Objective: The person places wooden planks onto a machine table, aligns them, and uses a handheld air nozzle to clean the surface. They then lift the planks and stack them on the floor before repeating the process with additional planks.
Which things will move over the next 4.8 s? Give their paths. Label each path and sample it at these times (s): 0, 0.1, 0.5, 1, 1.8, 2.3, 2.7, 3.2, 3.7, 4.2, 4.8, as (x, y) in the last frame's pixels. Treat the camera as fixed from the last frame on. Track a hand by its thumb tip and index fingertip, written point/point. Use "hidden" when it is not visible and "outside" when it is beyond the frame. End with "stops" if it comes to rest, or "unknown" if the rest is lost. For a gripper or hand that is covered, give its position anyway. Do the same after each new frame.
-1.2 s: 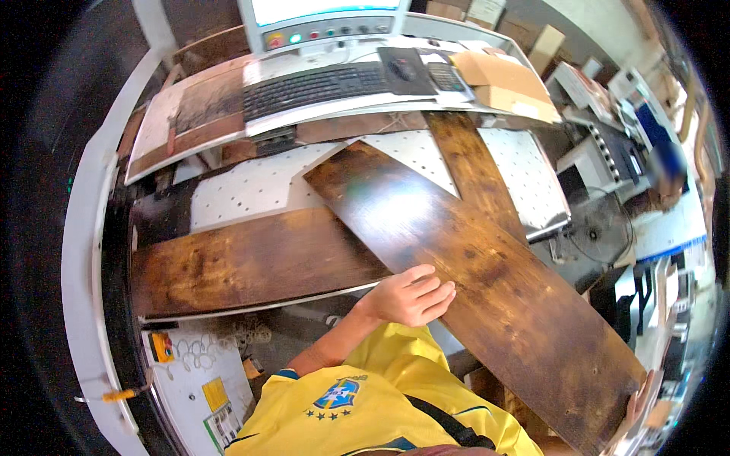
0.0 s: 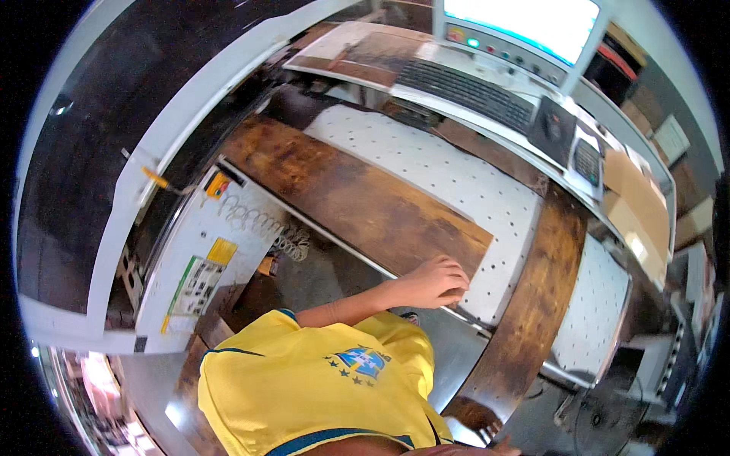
dark brown wooden plank: (534, 313) (553, 291) stops
dark brown wooden plank: (356, 203) (356, 203) (364, 198) (352, 191) (341, 176) (344, 136) (347, 135) (346, 137) (340, 133) (338, 127) (337, 123)
left hand: (457, 299)/(465, 288) (438, 283)/(443, 272) (352, 226)/(346, 216) (293, 199)/(283, 185) (269, 156)/(278, 165) (302, 143)/(306, 156) (300, 129)/(289, 126) (303, 131)/(280, 130) (293, 131)/(278, 122) (292, 129)/(274, 127) (289, 134)/(279, 120)
right hand: (516, 428)/(516, 436) (544, 403)/(552, 409) (470, 288)/(488, 281) (480, 285)/(495, 290) (404, 224)/(428, 231) (413, 166)/(425, 174) (431, 188)/(450, 174) (428, 194)/(439, 175) (421, 186)/(429, 163) stops

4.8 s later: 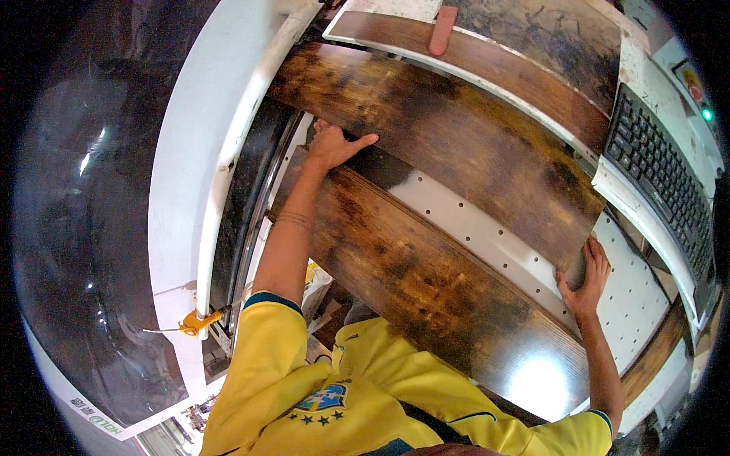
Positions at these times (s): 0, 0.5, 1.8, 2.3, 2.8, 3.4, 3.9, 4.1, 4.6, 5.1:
dark brown wooden plank: (453, 137) (452, 148) (260, 372) stops
left hand: (366, 141)/(342, 114) (383, 135)/(353, 136) outside outside (393, 445)/(396, 438) (373, 447)/(376, 442) outside outside outside outside
right hand: (566, 271)/(587, 244) (564, 261)/(589, 238) (472, 239)/(483, 215) (479, 229)/(485, 208) (468, 249)/(473, 224) (471, 239)/(474, 216) (474, 237)/(478, 216) (468, 238)/(473, 218) outside outside

